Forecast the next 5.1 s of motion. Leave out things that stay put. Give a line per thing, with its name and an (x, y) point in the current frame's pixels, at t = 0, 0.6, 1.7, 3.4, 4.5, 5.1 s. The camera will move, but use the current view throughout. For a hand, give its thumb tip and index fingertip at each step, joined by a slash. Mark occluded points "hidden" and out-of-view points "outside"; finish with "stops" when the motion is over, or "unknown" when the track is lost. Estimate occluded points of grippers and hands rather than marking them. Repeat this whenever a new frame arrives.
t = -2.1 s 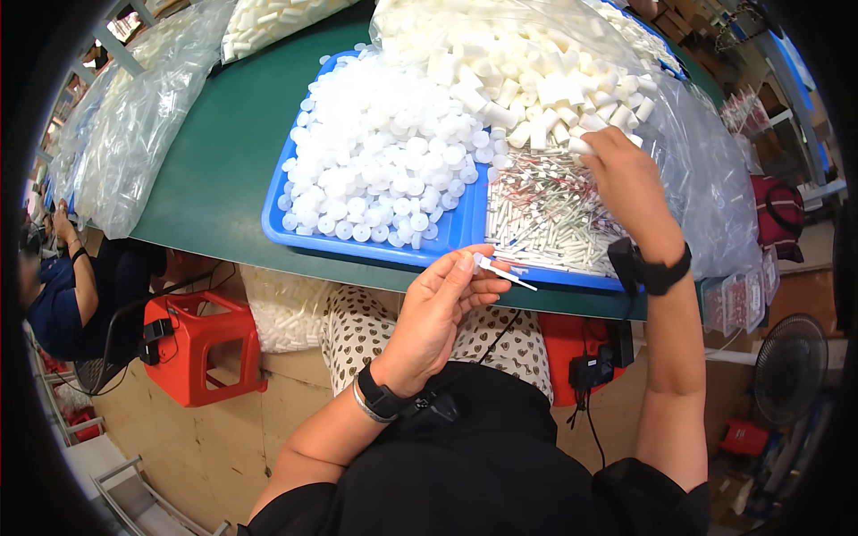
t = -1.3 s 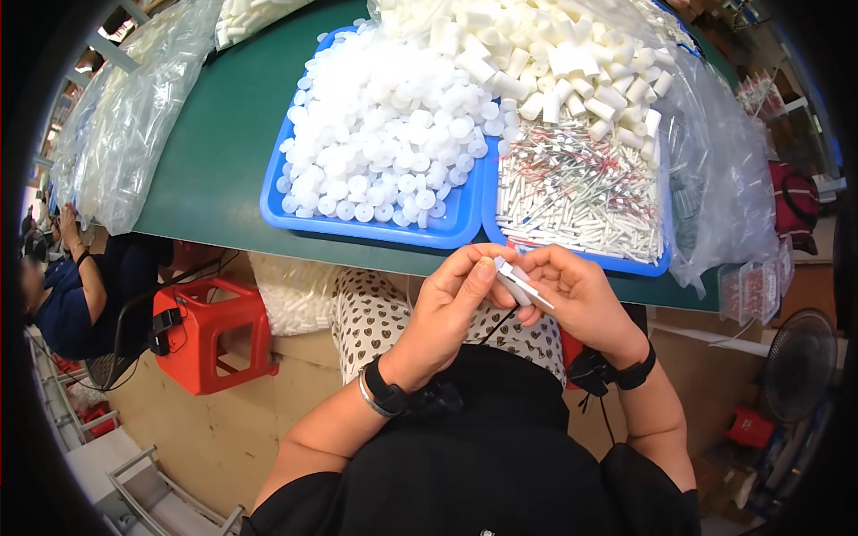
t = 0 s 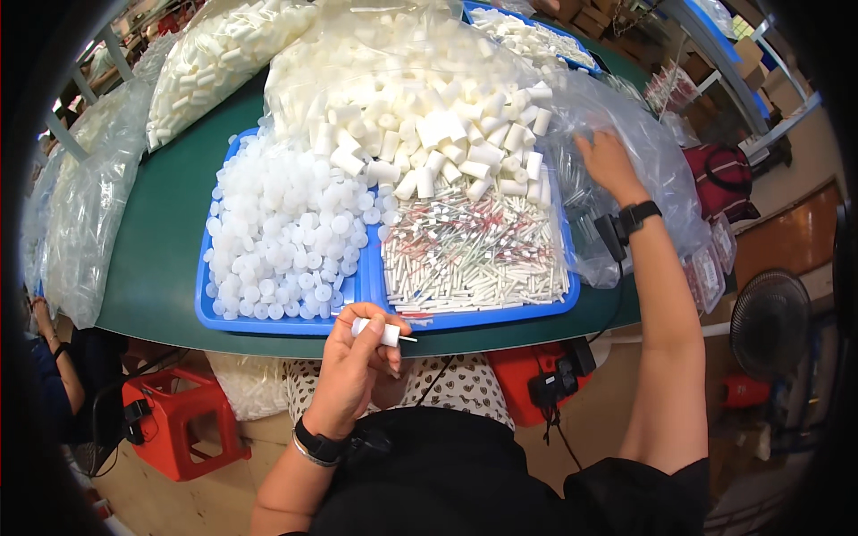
thin white rod with cap: (382, 332) (378, 328) (377, 325) (393, 355) (386, 358) (383, 382)
white foam cylinder: (385, 334) (378, 329) (379, 325) (401, 356) (390, 363) (391, 383)
clear plastic tube: hidden hidden (566, 174) (407, 357) (393, 366) (395, 384)
clear plastic bag of tubes: (637, 174) (638, 175) (611, 190) stops
left hand: (373, 315)/(380, 316) (368, 308)/(371, 309) (359, 310)/(384, 310) (369, 340)/(405, 313) (352, 338)/(399, 318) (339, 361)/(374, 358)
right hand: (578, 145)/(591, 132) (533, 102)/(536, 92) (570, 198)/(568, 168) (396, 367)/(396, 345) (396, 355)/(389, 370) (384, 392)/(388, 379)

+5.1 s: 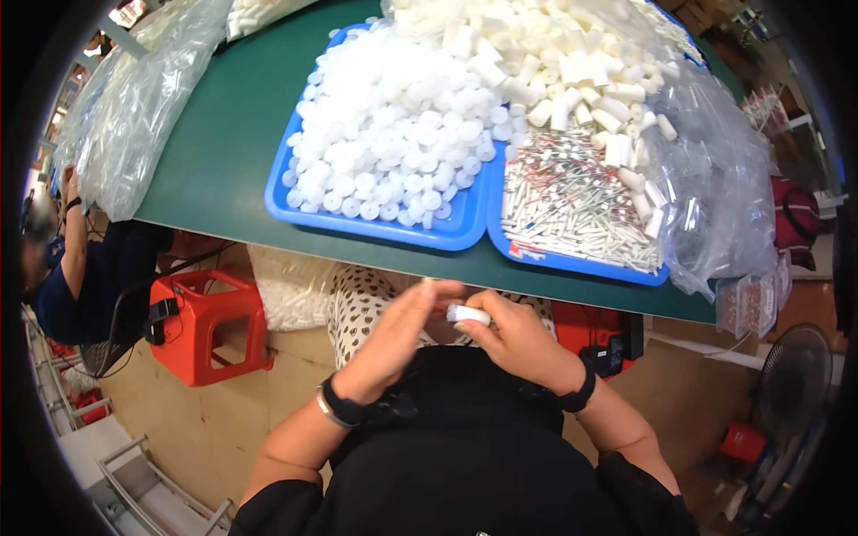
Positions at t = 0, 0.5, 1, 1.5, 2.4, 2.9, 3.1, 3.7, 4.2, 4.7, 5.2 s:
translucent round cap: hidden hidden hidden hidden (513, 255) (512, 255) (509, 255) (516, 263) (504, 262) (490, 250) (484, 234)
thin white rod with wires: hidden hidden hidden (602, 207) (580, 240) (571, 266) (569, 269) (532, 271) (519, 283) (511, 278) (514, 250)
left hand: (427, 280)/(461, 286) (441, 242)/(443, 218) (457, 194)/(458, 174) (453, 196)/(453, 176) (496, 245)/(503, 248) (494, 244)/(510, 239) (495, 246)/(510, 239) (502, 263)/(523, 256) (491, 252)/(510, 248) (474, 241)/(498, 239) (474, 230)/(491, 219)
right hand: (464, 324)/(470, 311) (554, 254)/(548, 241) (574, 221)/(571, 210) (591, 213)/(589, 208) (572, 247)/(561, 236) (550, 267)/(551, 252) (545, 274)/(548, 260) (532, 285)/(530, 284) (538, 265)/(536, 257) (553, 233)/(553, 230) (556, 273)/(562, 266)

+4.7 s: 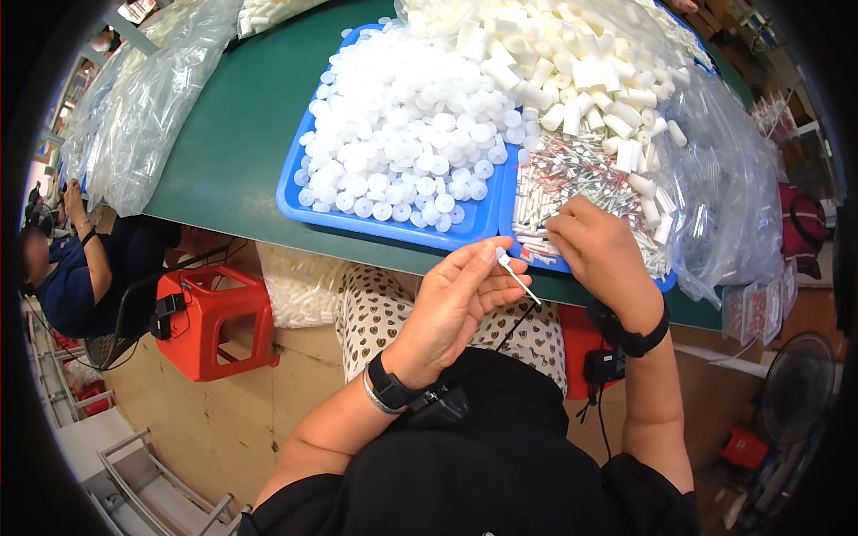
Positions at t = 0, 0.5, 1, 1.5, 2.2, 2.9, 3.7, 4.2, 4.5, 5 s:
white foam cylinder: (662, 229) (662, 229) (662, 229) (662, 229) (621, 239) (544, 288) (533, 301) (521, 283) (515, 278) (533, 299)
translucent round cap: (500, 253) (495, 237) (504, 244) (530, 265) (529, 261) (533, 273) (509, 292) (493, 275) (488, 276) (510, 298)
thin white rod with wires: (520, 281) (524, 254) (533, 260) (551, 287) (549, 290) (542, 287) (539, 305) (529, 286) (525, 280) hidden
clear plastic tube: hidden hidden hidden hidden hidden hidden hidden (572, 289) (548, 286) (539, 300)
left hand: (485, 244)/(509, 243) (485, 233)/(502, 222) (500, 245)/(512, 226) (526, 267)/(537, 244) (519, 259)/(538, 243) (528, 283)/(545, 256) (542, 316)/(540, 288) (519, 269)/(527, 274) (521, 275)/(523, 265) (540, 317)/(554, 265)
right hand: (562, 237)/(563, 234) (565, 277)/(571, 270) (559, 276)/(565, 269) (603, 248)/(595, 255) (619, 250)/(629, 235) (554, 291)/(559, 281) (665, 187)/(675, 179) (597, 299)/(595, 273) (548, 309)/(553, 280) (532, 310)/(531, 292)

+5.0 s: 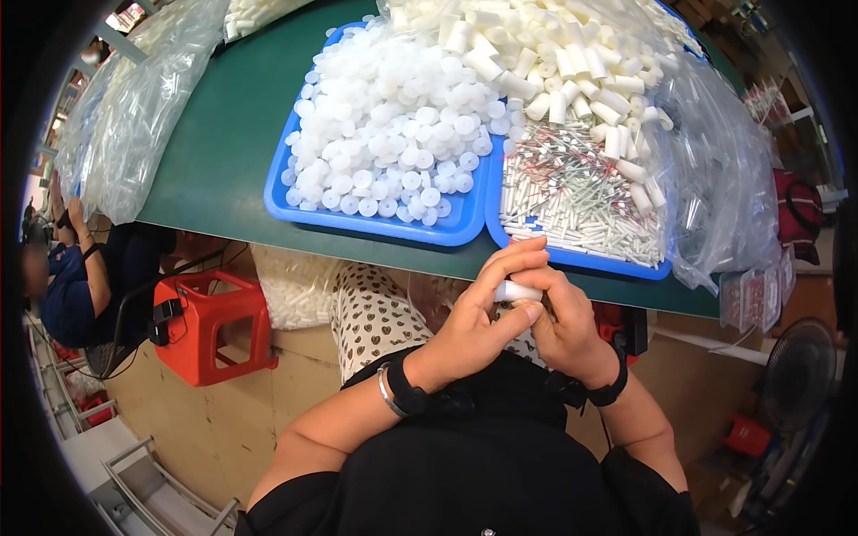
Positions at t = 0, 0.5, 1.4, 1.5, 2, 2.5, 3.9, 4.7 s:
white foam cylinder: (523, 291) (516, 287) (490, 282) (491, 282) (478, 302) (466, 307) hidden hidden
translucent round cap: (500, 291) (496, 285) (475, 273) (474, 274) (467, 287) (453, 301) hidden hidden
thin white rod with wires: hidden hidden hidden hidden hidden hidden (582, 247) (525, 268)
clear plastic tube: (530, 292) (521, 290) (495, 284) (496, 285) (483, 305) (469, 308) hidden hidden
left hand: (531, 309)/(544, 256) (497, 267)/(530, 243) (460, 250)/(514, 243) (455, 251)/(509, 241) (447, 255)/(499, 249) (430, 277)/(458, 286) (481, 238)/(513, 238) (486, 251)/(510, 254)
right hand: (523, 303)/(521, 284) (510, 296)/(517, 278) (485, 288)/(489, 271) (484, 289)/(487, 274) (491, 283)/(465, 304) (463, 320)/(469, 293) (570, 252)/(565, 239) (533, 272)/(537, 264)

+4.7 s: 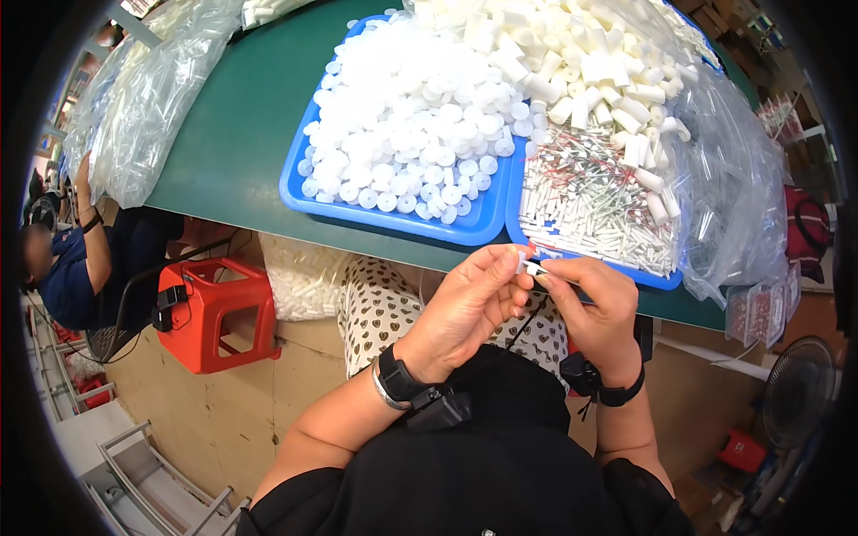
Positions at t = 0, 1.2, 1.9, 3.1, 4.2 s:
white foam cylinder: (657, 208) (657, 208) (657, 208) (661, 204) (551, 319)
translucent round cap: (521, 263) (504, 250) (494, 233) (510, 252) (532, 285)
thin white rod with wires: (542, 271) (531, 273) (523, 249) (534, 272) (543, 315)
left hand: (505, 252)/(528, 257) (488, 242)/(511, 242) (479, 228)/(494, 223) (498, 245)/(517, 236) (525, 278)/(543, 277)
right hand: (549, 276)/(554, 267) (576, 224)/(569, 215) (560, 267)/(564, 257) (656, 204)/(666, 192) (550, 298)/(544, 295)

